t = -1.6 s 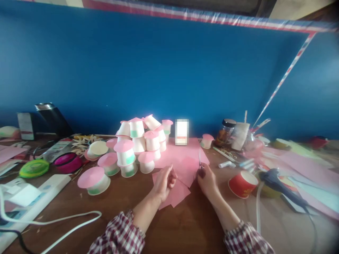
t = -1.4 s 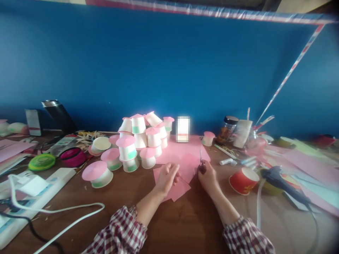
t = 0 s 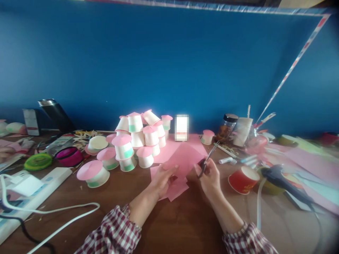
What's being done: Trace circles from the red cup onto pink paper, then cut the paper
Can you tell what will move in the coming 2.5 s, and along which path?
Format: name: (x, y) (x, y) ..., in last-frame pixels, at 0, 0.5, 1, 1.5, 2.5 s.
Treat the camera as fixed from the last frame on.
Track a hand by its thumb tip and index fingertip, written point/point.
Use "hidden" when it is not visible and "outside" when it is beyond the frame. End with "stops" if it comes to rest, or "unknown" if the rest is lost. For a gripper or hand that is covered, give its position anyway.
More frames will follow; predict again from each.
dark-handled scissors: (207, 160) (201, 162) (199, 163) (196, 163) (185, 175)
pink paper sheet: (183, 160) (179, 162) (179, 163) (178, 162) (166, 152)
left hand: (179, 165)/(178, 162) (178, 165)/(178, 163) (177, 165)/(179, 165) (178, 164)/(178, 164) (166, 156)/(161, 156)
right hand: (196, 164)/(199, 162) (191, 167)/(194, 161) (190, 167)/(194, 160) (187, 169)/(191, 162) (184, 180)/(178, 179)

